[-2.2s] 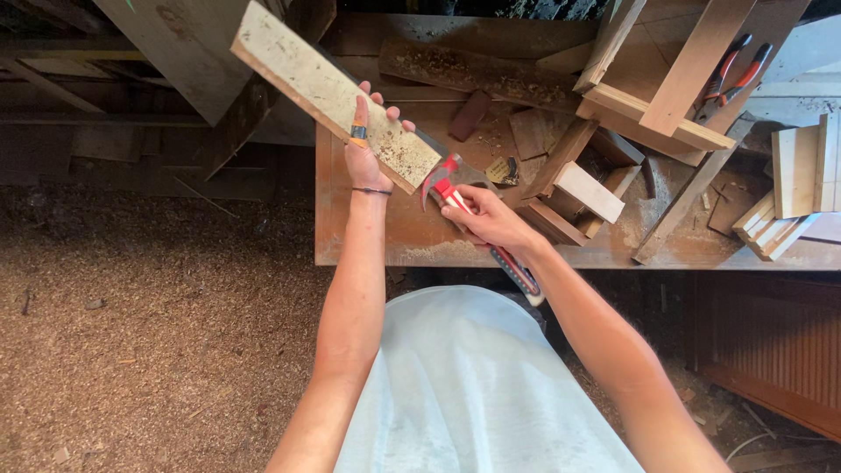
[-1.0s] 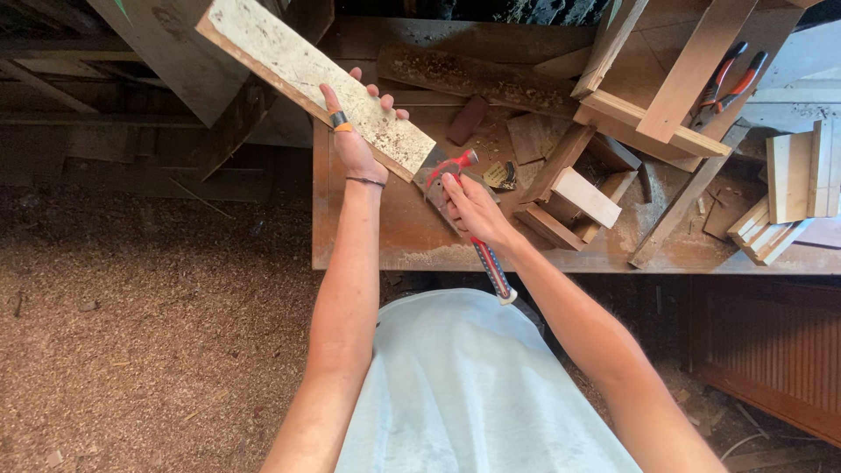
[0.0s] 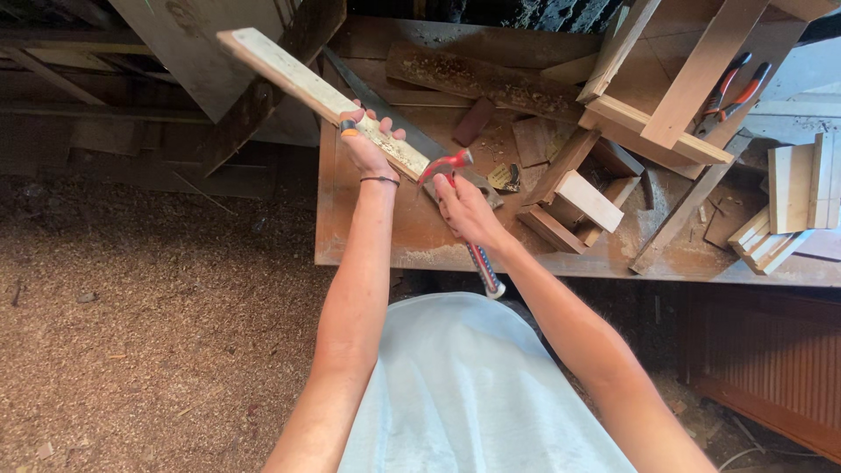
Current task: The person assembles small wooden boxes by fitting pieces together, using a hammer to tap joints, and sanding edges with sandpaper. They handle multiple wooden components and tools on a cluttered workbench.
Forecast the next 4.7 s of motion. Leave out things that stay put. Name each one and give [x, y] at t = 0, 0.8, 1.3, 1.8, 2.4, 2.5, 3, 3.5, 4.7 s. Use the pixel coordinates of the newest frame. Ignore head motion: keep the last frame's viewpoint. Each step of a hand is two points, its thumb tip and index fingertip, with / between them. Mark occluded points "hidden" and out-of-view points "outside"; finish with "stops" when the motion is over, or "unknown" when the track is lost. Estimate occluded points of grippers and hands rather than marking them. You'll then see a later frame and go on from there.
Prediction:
wooden plank with one white face: [325, 101] [346, 102] [343, 107] [355, 115] [349, 112] [353, 118] [353, 134] [353, 137] [359, 96]
red claw hammer: [468, 223] [475, 216] [482, 205] [479, 205] [492, 189] [495, 182] [494, 182] [498, 160] [477, 186]
left hand: [356, 113]/[355, 101] [364, 107]/[366, 101] [391, 113]/[357, 108] [392, 122]/[388, 116] [386, 123]/[386, 114] [386, 124]/[388, 117] [388, 133]/[385, 127] [389, 134]/[382, 134] [389, 111]/[393, 103]
right hand: [437, 177]/[440, 196] [456, 167]/[452, 185] [444, 168]/[452, 172] [445, 198]/[450, 184] [451, 198]/[444, 152] [453, 199]/[442, 154] [445, 194]/[441, 161] [451, 178]/[438, 156] [442, 187]/[432, 197]

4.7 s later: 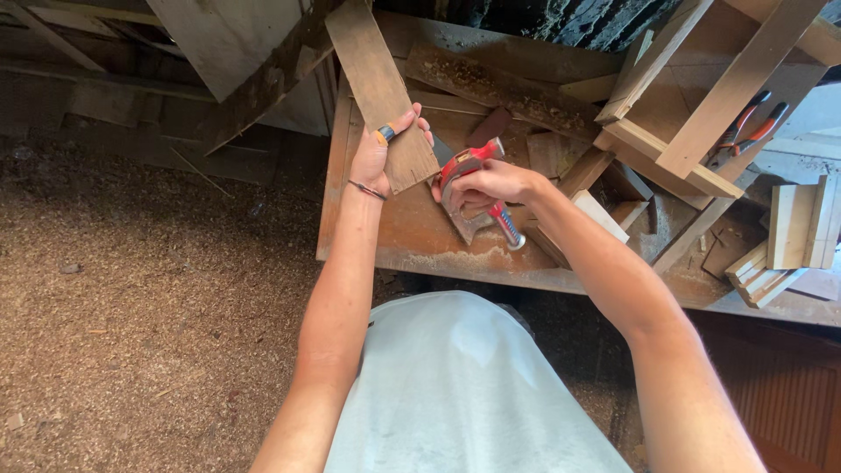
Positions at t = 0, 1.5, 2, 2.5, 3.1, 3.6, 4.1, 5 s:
wooden plank with one white face: [381, 95] [360, 110] [338, 87] [307, 78] [317, 98] [331, 101] [351, 92] [481, 82]
red claw hammer: [489, 197] [475, 190] [467, 212] [447, 209] [447, 200] [474, 176] [489, 184] [640, 214]
left hand: [410, 113]/[413, 105] [391, 109]/[394, 100] [384, 100]/[376, 91] [369, 90]/[345, 81] [363, 91]/[343, 84] [367, 93]/[352, 87] [391, 92]/[375, 82] [520, 114]/[500, 96]
right hand: [454, 194]/[443, 203] [442, 171]/[443, 167] [440, 169]/[442, 179] [444, 124]/[450, 170] [433, 131]/[447, 162] [437, 134]/[443, 134] [456, 151]/[464, 139] [639, 194]/[645, 194]

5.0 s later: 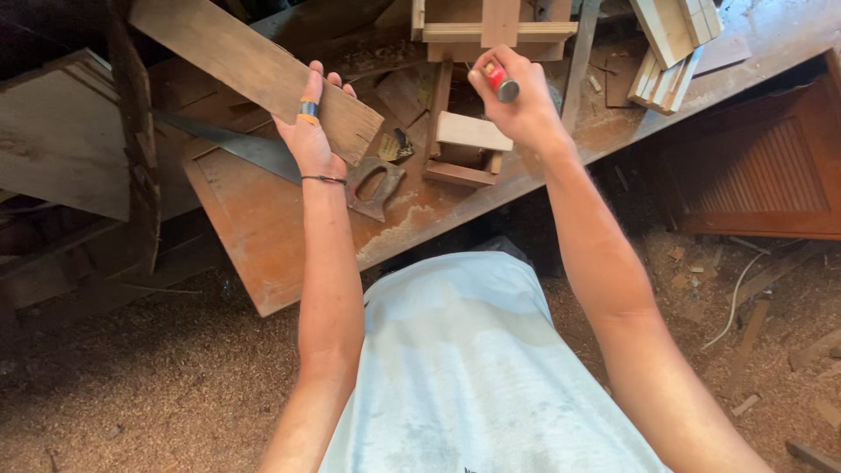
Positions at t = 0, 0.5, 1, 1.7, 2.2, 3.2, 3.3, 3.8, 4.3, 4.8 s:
wooden plank with one white face: [260, 72] [361, 112] [394, 130] [460, 107] [513, 104] [424, 164] [401, 174] [299, 241] [242, 254] [235, 225]
red claw hammer: [505, 89] [544, 105] [575, 118] [635, 147] [640, 134] [596, 102] stops
folded reddish-brown sandpaper: [345, 105] [345, 105] [345, 105] [345, 105] [345, 105] [345, 105] [345, 105] [345, 105] [311, 146] [312, 150]
left hand: [315, 77]/[293, 71] [411, 127]/[385, 121] [438, 140]/[415, 135] [511, 128]/[482, 122] [553, 126]/[533, 118] [476, 180]/[455, 174] [452, 192]/[434, 186] [322, 258]/[315, 253] [269, 260]/[247, 258] [256, 268]/[233, 249]
right hand: [472, 77]/[479, 72] [512, 99]/[516, 94] [533, 89]/[539, 80] [625, 90]/[626, 103] [622, 80]/[623, 88] [626, 44]/[613, 31] [577, 62]/[561, 53] [341, 155]/[310, 144] [310, 155]/[288, 135] [300, 153]/[292, 146]

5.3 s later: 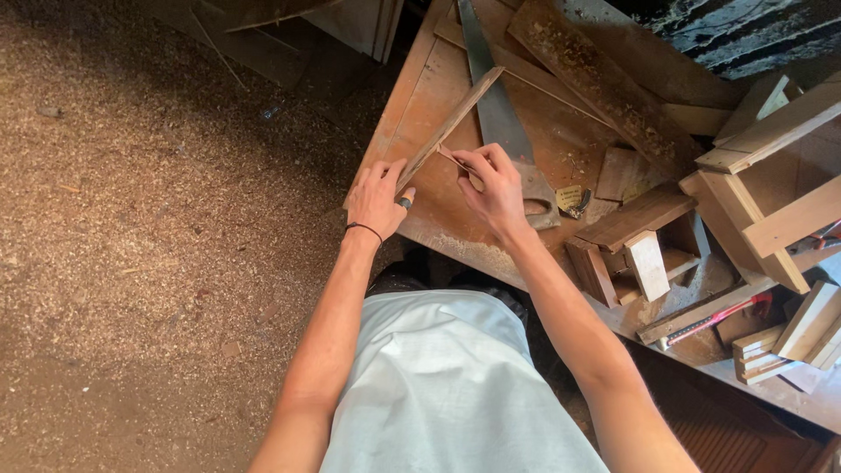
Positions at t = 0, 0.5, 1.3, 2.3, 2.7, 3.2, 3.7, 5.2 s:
folded reddish-brown sandpaper: [453, 158] [404, 177] [458, 119] [457, 108] [444, 122] [446, 127] [413, 157] [466, 90]
left hand: [413, 190]/[403, 159] [395, 202]/[397, 189] [405, 187]/[402, 167] stops
right hand: [462, 173]/[457, 150] [413, 202]/[404, 168] [459, 151]/[457, 122] [457, 137]/[443, 115] [449, 154]/[443, 130] [451, 155]/[452, 126] [433, 190]/[413, 160] [474, 136]/[455, 106]

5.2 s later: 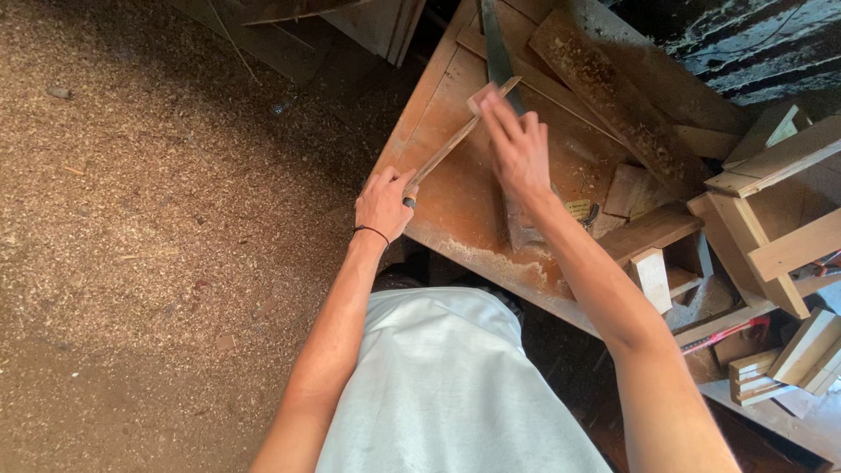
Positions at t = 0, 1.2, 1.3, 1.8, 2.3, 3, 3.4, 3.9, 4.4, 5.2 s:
folded reddish-brown sandpaper: [482, 100] [507, 82] [454, 127] [420, 165] [475, 106] [435, 143] [451, 129] [513, 67] [526, 69] [485, 93]
right hand: [488, 144]/[474, 113] [504, 128]/[487, 96] [476, 155]/[457, 126] [457, 188]/[429, 164] [474, 151]/[460, 120] [480, 169]/[436, 147] [473, 166]/[450, 142] [519, 107]/[510, 71] [528, 81]/[527, 57] [496, 128]/[475, 96]

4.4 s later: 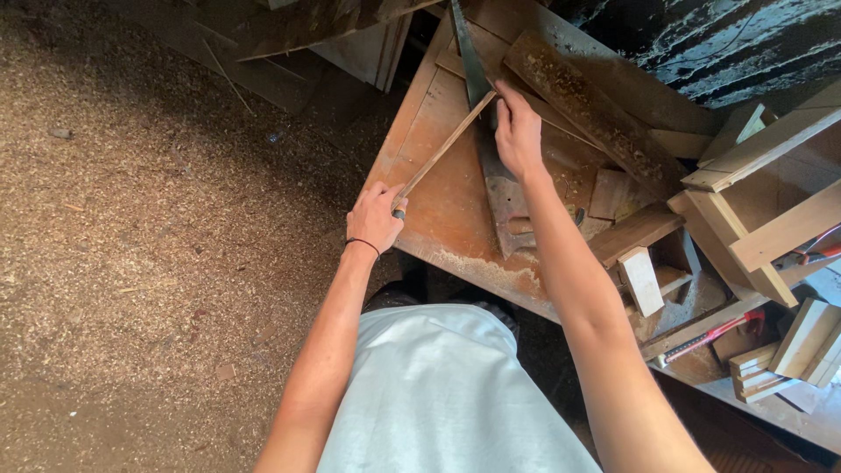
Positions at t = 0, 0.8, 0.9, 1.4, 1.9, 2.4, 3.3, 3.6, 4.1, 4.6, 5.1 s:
wooden plank with one white face: [432, 160] [430, 162] [428, 162] [430, 164] [430, 163] [414, 106] [409, 137] [412, 166] [411, 172] stops
folded reddish-brown sandpaper: [497, 89] [459, 114] [413, 160] [402, 178] [451, 137] [441, 131] [471, 150] [479, 152] [406, 170] [462, 128] [418, 161]
left hand: [403, 202]/[401, 187] [404, 198]/[398, 192] [400, 201]/[396, 192] [398, 205]/[397, 195] [404, 200]/[397, 194] [408, 172]/[404, 166] [410, 187]/[398, 174] [403, 167]/[398, 143] [394, 199]/[388, 183] [393, 198]/[384, 193] [391, 200]/[385, 192]
right hand: [499, 100]/[497, 79] [473, 146]/[450, 117] [434, 189]/[411, 159] [441, 200]/[411, 173] [461, 180]/[441, 147] [453, 152]/[448, 128] [476, 173]/[463, 130] [488, 169]/[469, 136] [431, 198]/[407, 167] [469, 161]/[444, 128] [449, 183]/[422, 150]

